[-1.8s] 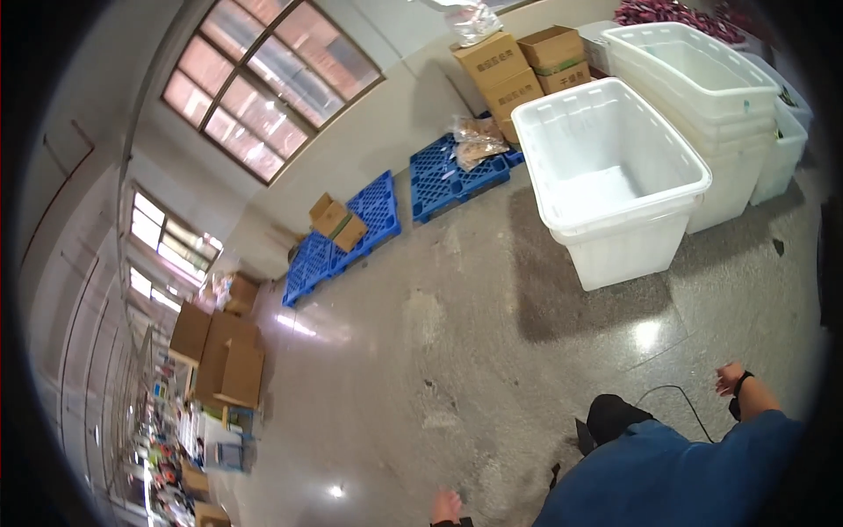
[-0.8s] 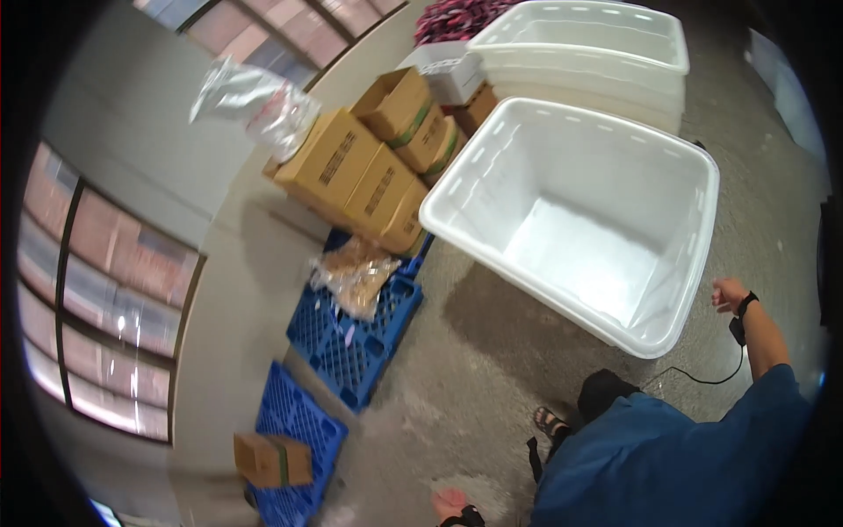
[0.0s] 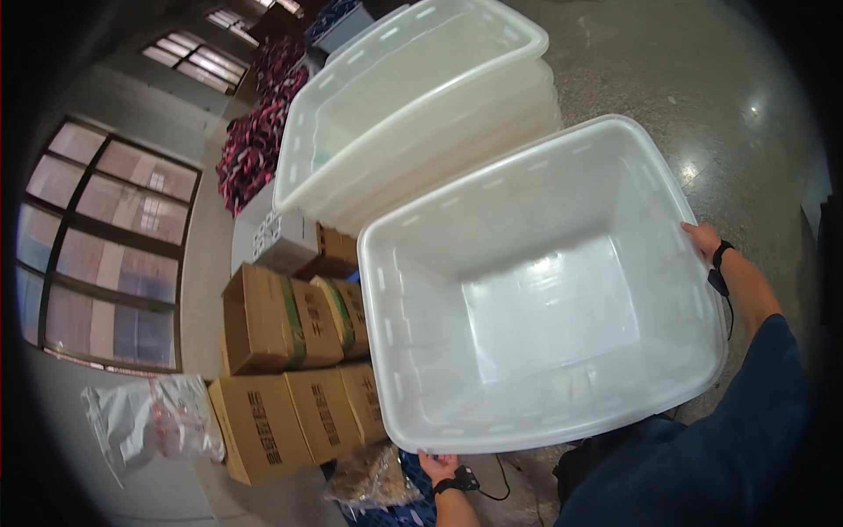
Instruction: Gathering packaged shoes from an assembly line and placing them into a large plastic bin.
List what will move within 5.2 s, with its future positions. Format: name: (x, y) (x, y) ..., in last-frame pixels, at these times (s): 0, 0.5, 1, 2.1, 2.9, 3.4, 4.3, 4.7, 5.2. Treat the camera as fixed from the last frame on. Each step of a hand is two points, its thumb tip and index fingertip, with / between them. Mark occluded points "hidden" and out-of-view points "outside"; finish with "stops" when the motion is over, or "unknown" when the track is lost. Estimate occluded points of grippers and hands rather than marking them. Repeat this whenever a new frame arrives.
large white plastic bin: (540, 290) (548, 288) (535, 297) (485, 308) (489, 300) (490, 300) (522, 283) (536, 282) (538, 291)
left hand: (418, 446)/(432, 442) (397, 436)/(420, 423) (421, 450)/(395, 433) (423, 400)/(429, 391) (422, 379)/(432, 389) (426, 373)/(434, 382) (382, 364)/(397, 370) (379, 360)/(389, 372) (354, 369)/(366, 375)
right hand: (688, 223)/(691, 232) (683, 218)/(692, 227) (683, 188)/(697, 205) (388, 424)/(391, 416) (405, 412)/(402, 404) (379, 406)/(385, 403) (677, 229)/(699, 217) (675, 232)/(693, 235) (682, 228)/(697, 233)

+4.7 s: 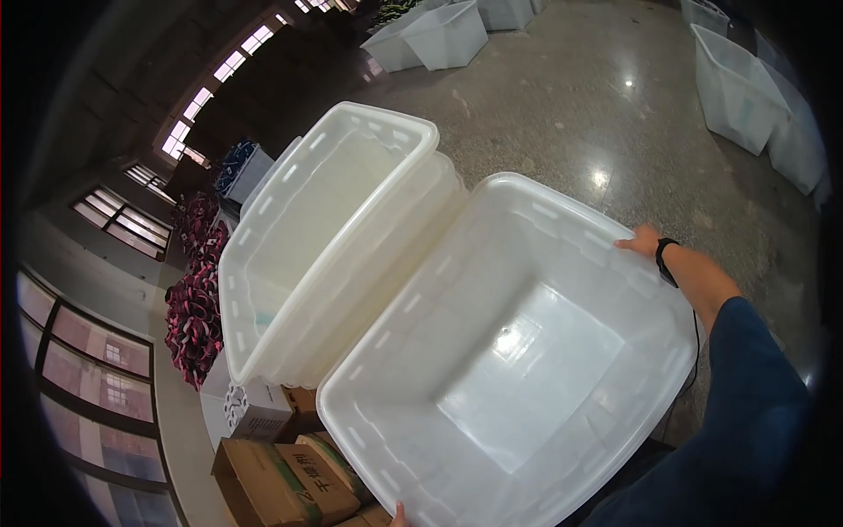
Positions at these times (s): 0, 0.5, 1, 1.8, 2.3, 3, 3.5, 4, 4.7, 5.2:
large white plastic bin: (514, 362) (521, 378) (517, 501) hidden hidden hidden hidden hidden hidden hidden
left hand: (400, 500)/(415, 506) (379, 516)/(393, 516) outside (202, 493)/(216, 466) unknown
right hand: (619, 246)/(634, 237) (624, 240)/(639, 233) (648, 214)/(662, 204) unknown

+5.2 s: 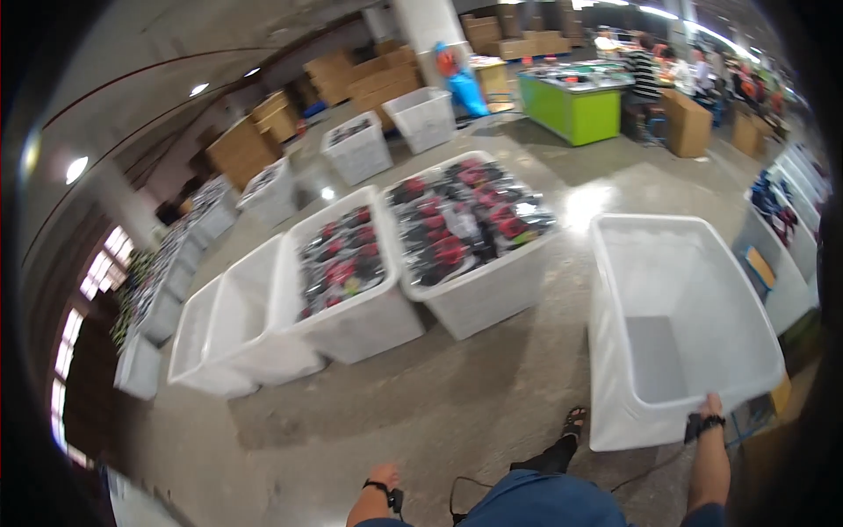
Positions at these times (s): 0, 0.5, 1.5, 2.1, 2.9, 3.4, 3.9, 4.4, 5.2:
large white plastic bin: (678, 323) (657, 242) (627, 151) (627, 168) (575, 152) (546, 147) (544, 138) stops
bagged pair of black and red shoes: hidden hidden (538, 75) (538, 75) (538, 75) (538, 75) (539, 81) (536, 85) (532, 91)
left hand: (391, 460)/(393, 466) (531, 296)/(527, 301) (537, 134)/(535, 139) (479, 126)/(476, 130) (478, 87)/(477, 90) (509, 81)/(509, 83) (538, 81)/(536, 84) (534, 76)/(532, 80) (531, 73)/(533, 76)
right hand: (704, 393)/(700, 399) (701, 270)/(698, 276) (622, 159)/(624, 167) (592, 155)/(601, 157) (531, 128)/(535, 131) (506, 121)/(511, 125) (563, 86)/(563, 91) (552, 75)/(559, 78) (543, 76)/(552, 83)

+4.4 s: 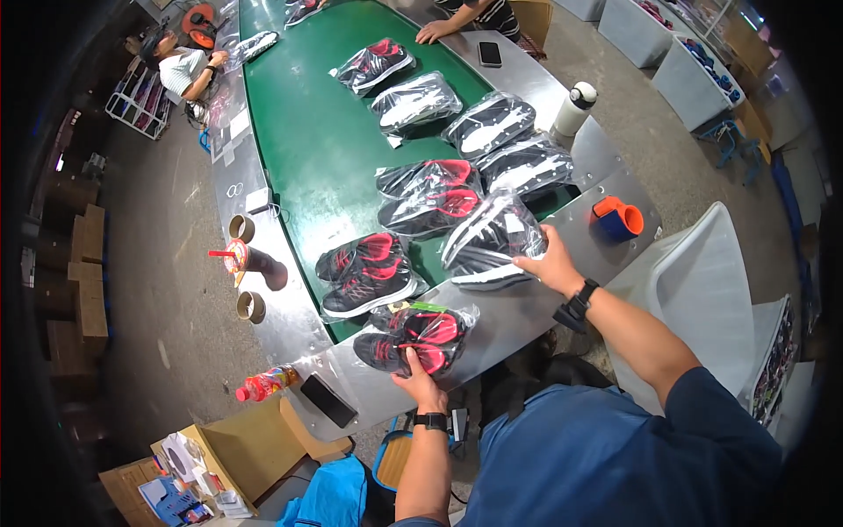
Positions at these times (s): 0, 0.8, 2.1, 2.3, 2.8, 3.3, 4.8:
bagged pair of black and red shoes: (415, 339) (430, 352) (610, 316) (615, 322) (663, 322) stops
bagged pair of black and red shoes: (493, 241) (495, 295) (640, 359) (646, 364) (673, 343) stops
bagged pair of black and red shoes: (428, 196) (428, 196) (428, 196) (428, 196) (428, 196) (428, 196) (445, 212)
bagged pair of black and red shoes: (524, 165) (524, 165) (524, 165) (524, 165) (524, 165) (524, 165) (573, 201)
left hand: (408, 352)/(398, 357) (435, 369)/(419, 355) (689, 314)/(684, 322) (697, 321)/(686, 321) (680, 341)/(671, 341) (483, 336)/(477, 336) (456, 214)/(408, 227)
right hand: (519, 261)/(536, 230) (534, 311)/(546, 275) (708, 371)/(700, 371) (712, 374)/(706, 375) (703, 365)/(707, 360) (656, 259)/(645, 256) (594, 226)/(616, 201)

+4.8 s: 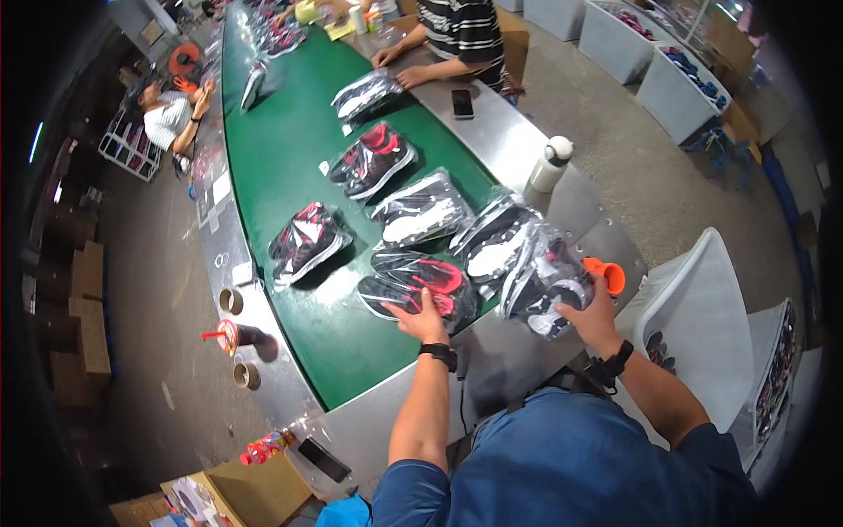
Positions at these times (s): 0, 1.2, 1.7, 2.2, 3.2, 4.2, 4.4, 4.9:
bagged pair of black and red shoes: (419, 290) (427, 350) (435, 367) (565, 361) (677, 357) stops
bagged pair of black and red shoes: (544, 279) (503, 327) (529, 346) (626, 385) (679, 373) stops
bagged pair of black and red shoes: (491, 237) (491, 237) (491, 237) (491, 237) (491, 237) (528, 246) (529, 235) (526, 290)
bagged pair of black and red shoes: (421, 208) (421, 208) (421, 208) (421, 208) (421, 208) (464, 242) (455, 248) (429, 330)
left hand: (430, 291)/(385, 304) (416, 372)/(409, 357) (450, 376)/(462, 368) (666, 346)/(655, 333) (572, 396)/(558, 380) (463, 237)/(431, 221) (443, 247)/(425, 242) (405, 365)/(390, 351)
right hand: (565, 305)/(590, 274) (542, 334)/(539, 306) (591, 322)/(574, 324) (714, 367)/(701, 367) (652, 334)/(650, 326) (555, 252)/(562, 247) (547, 248)/(555, 232) (571, 327)/(555, 311)

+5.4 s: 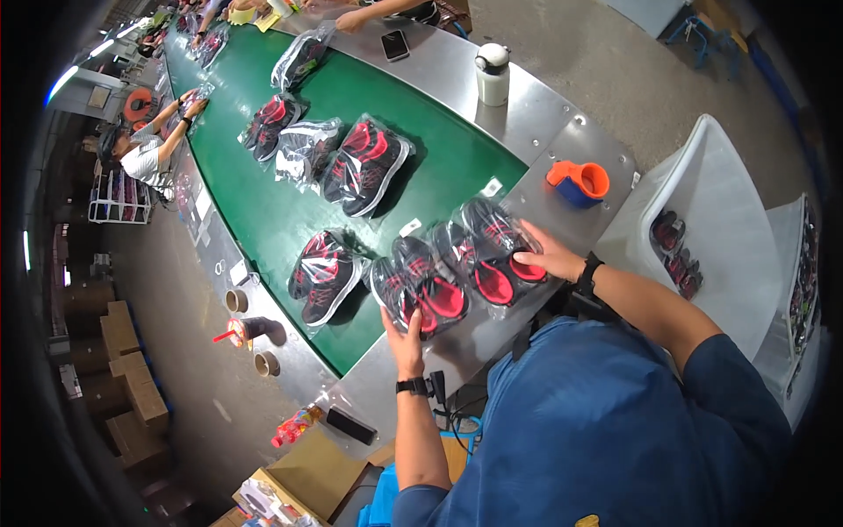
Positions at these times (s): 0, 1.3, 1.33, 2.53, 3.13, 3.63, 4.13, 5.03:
bagged pair of black and red shoes: (328, 275) (328, 275) (328, 275) (328, 275) (347, 310) (359, 318) (409, 298) (447, 327)
bagged pair of black and red shoes: (491, 252) (752, 336) (751, 336) hidden hidden hidden hidden hidden
bagged pair of black and red shoes: (418, 286) (744, 300) (746, 303) hidden hidden hidden hidden hidden
bagged pair of black and red shoes: (366, 166) (366, 166) (366, 166) (366, 166) (366, 166) (423, 215) (431, 229) (507, 272)
left hand: (418, 314)/(389, 307) (726, 292)/(713, 272) (731, 294)/(717, 274) (456, 355)/(459, 352) (359, 302)/(363, 341) (362, 344)/(349, 342) (416, 328)/(395, 326) (441, 359)/(417, 344)
right hand: (520, 258)/(523, 223) (754, 342)/(748, 333) (755, 346)/(749, 336) (603, 260)/(599, 262) (460, 177)/(461, 164) (424, 189)/(427, 166) (446, 223)/(440, 202) (538, 273)/(524, 249)

